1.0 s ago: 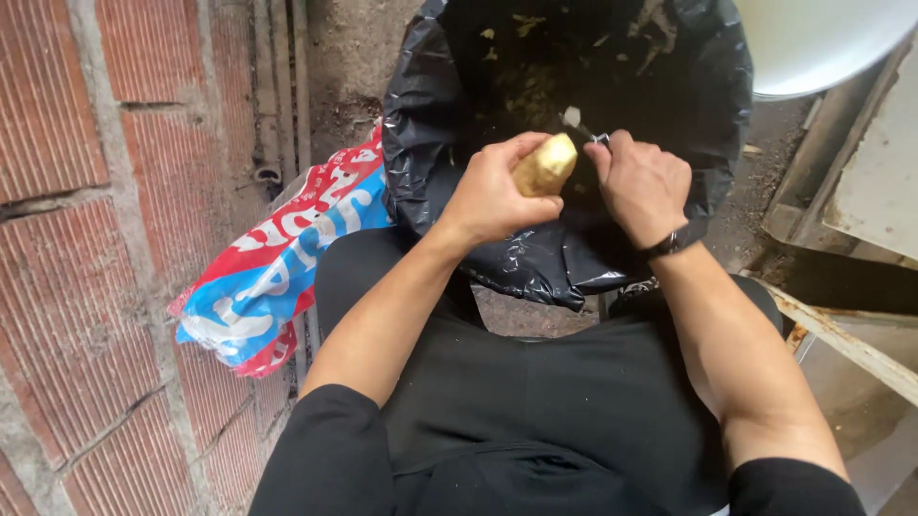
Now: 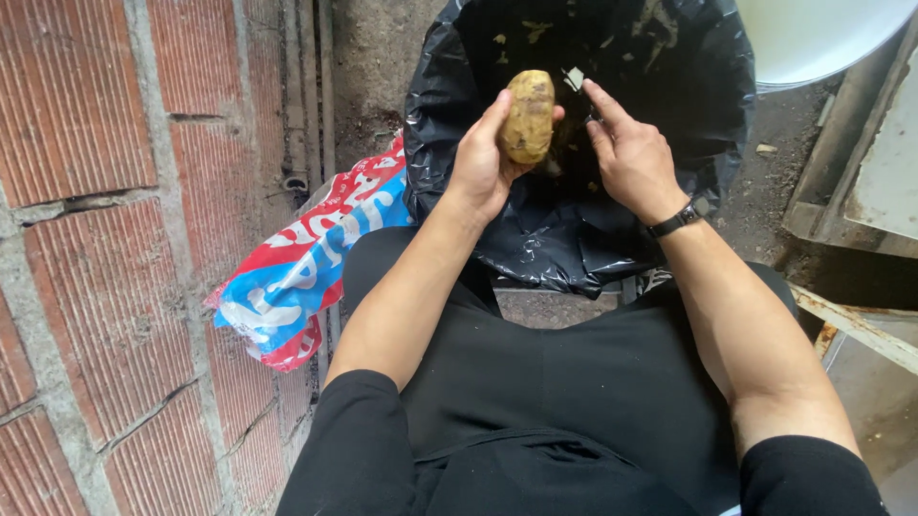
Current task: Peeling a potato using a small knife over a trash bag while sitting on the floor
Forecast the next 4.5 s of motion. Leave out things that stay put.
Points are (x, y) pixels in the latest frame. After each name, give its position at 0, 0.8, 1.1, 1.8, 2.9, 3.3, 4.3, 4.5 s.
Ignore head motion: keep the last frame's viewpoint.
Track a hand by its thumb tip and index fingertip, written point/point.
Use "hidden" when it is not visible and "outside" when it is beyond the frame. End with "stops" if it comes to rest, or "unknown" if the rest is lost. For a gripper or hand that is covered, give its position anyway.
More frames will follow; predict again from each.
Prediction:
yellow potato: (528, 118) (524, 134) (533, 138) (532, 118) (508, 113) (523, 98) (559, 110) (556, 112)
small knife: (592, 109) (557, 145) (584, 105) (573, 122) (570, 112) (576, 109) (603, 90) (612, 84)
left hand: (500, 96)/(539, 92) (504, 100)/(531, 108) (515, 100)/(543, 113) (552, 142)/(546, 96) (501, 75)/(517, 81) (513, 83)/(510, 65) (560, 157)/(560, 86) (562, 146)/(563, 105)
right hand: (595, 129)/(591, 83) (546, 149)/(570, 152) (590, 114)/(609, 122) (569, 132)/(588, 130) (576, 122)/(577, 129) (579, 122)/(580, 129) (602, 105)/(594, 119) (617, 94)/(600, 113)

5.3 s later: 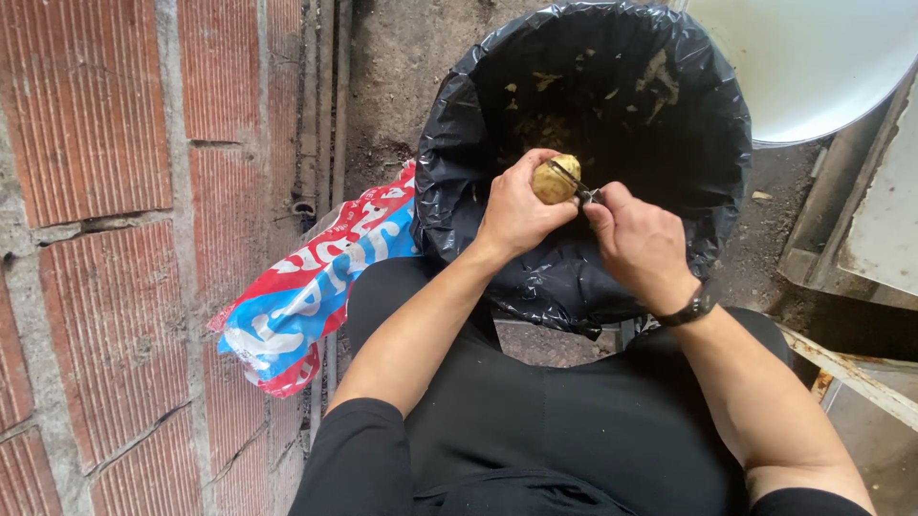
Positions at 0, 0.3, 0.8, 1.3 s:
yellow potato: (555, 179) (545, 171) (565, 168) (590, 165)
small knife: (585, 192) (587, 195) (616, 162) (676, 132)
left hand: (578, 210)/(564, 162) (567, 199)/(552, 148) (600, 210)/(571, 148) (608, 207)/(590, 153)
right hand: (589, 206)/(605, 207) (592, 205)/(600, 214) (619, 174)/(620, 193) (684, 141)/(655, 166)

